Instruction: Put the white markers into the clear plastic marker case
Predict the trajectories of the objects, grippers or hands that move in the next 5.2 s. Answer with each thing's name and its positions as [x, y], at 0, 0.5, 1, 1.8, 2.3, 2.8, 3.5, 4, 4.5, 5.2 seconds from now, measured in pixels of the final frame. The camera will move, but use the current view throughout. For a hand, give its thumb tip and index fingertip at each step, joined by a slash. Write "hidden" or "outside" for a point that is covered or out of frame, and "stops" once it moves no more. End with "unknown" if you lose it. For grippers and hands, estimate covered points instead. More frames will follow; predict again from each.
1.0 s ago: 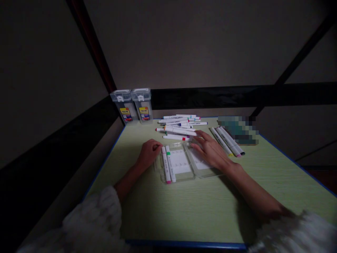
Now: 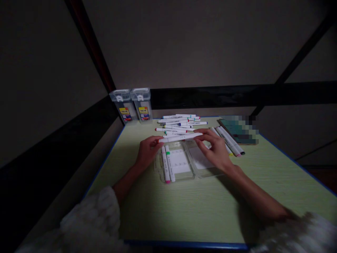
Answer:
white marker with orange ends: [180, 138] [186, 138] [187, 139] [173, 144] [168, 154] [170, 156] [171, 159] [172, 164] stops
left hand: [163, 143]/[164, 139] [166, 143]/[167, 143] [167, 144]/[168, 147] [153, 134]/[154, 134] [157, 137]/[155, 140] [164, 141]/[163, 138] [166, 147]/[167, 140] [169, 150]/[170, 145] stops
right hand: [198, 141]/[193, 142] [201, 135]/[201, 131] [202, 134]/[204, 130] [187, 152]/[188, 151] [181, 175]/[179, 172] [176, 189]/[179, 179] [173, 191]/[176, 181] [173, 194]/[175, 182] [173, 193]/[174, 182] [174, 191]/[175, 182]

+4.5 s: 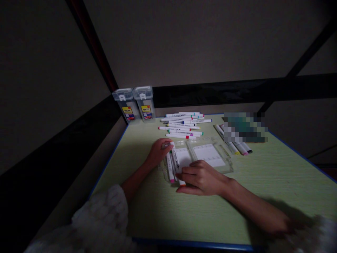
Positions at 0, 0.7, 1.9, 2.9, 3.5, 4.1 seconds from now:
right hand: [178, 192]/[178, 181] [178, 190]/[179, 181] [183, 196]/[181, 187] [182, 194]/[181, 188] [183, 192]/[180, 187] [184, 192]/[179, 185]

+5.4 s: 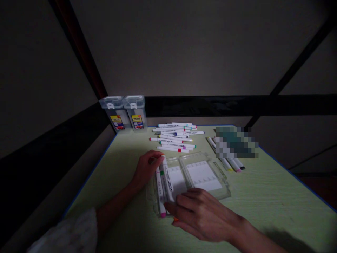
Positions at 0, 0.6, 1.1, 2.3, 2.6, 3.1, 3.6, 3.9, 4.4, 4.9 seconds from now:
white marker with orange ends: [169, 185] [168, 176] [192, 153] [211, 148] [207, 145] [259, 134] [242, 142] [241, 146] [221, 146] [219, 145]
right hand: [174, 225]/[166, 208] [174, 212]/[171, 205] [191, 176]/[187, 172] [207, 160]/[205, 161] [207, 159]/[201, 151] [265, 133]/[265, 130] [240, 133]/[248, 127] [233, 137]/[235, 127] [220, 148]/[219, 144] [218, 148]/[219, 145]

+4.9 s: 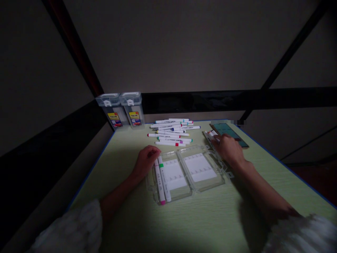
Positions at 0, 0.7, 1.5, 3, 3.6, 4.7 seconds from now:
white marker with orange ends: [214, 138] [213, 138] [222, 151] stops
left hand: [159, 152]/[160, 154] [158, 152]/[159, 153] [160, 152]/[155, 142] stops
right hand: [213, 141]/[214, 138] [212, 140]/[215, 139] [185, 160]/[185, 146] [183, 163]/[181, 147] [184, 163]/[180, 144] [186, 162]/[181, 144]

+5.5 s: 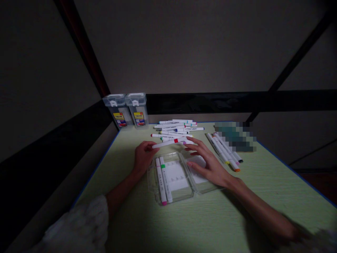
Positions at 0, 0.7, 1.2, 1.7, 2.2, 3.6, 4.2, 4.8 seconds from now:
white marker with red band: [170, 143] [175, 142] [178, 145] [182, 147] [182, 151] [183, 150] [182, 159] [179, 166]
left hand: [159, 149]/[156, 145] [162, 150]/[161, 151] [165, 154]/[165, 158] [171, 161]/[169, 166] [177, 170]/[172, 173] [177, 170]/[175, 175] [178, 168]/[177, 175] [172, 158]/[171, 150]
right hand: [190, 164]/[184, 146] [193, 158]/[189, 143] [194, 156]/[191, 142] [194, 156]/[192, 142] [192, 158]/[189, 143] [184, 167]/[176, 157] [183, 170]/[178, 168] [180, 175]/[176, 175]

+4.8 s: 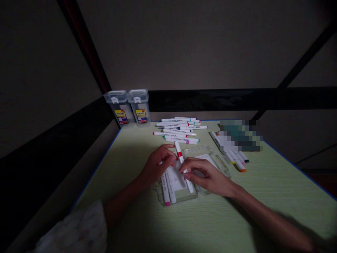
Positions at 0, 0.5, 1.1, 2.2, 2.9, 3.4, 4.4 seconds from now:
white marker with red band: [183, 166] [182, 170] [180, 171] [177, 171] [177, 173] stops
left hand: [176, 158]/[175, 149] [173, 154]/[173, 149] [171, 153]/[170, 149] [170, 152]/[170, 149] [170, 154]/[171, 152] [171, 155]/[171, 152] [172, 156]/[172, 154]
right hand: [185, 175]/[180, 175] [185, 180]/[180, 181] [184, 184]/[176, 179] [186, 201]/[174, 185] [187, 204]/[175, 187] stops

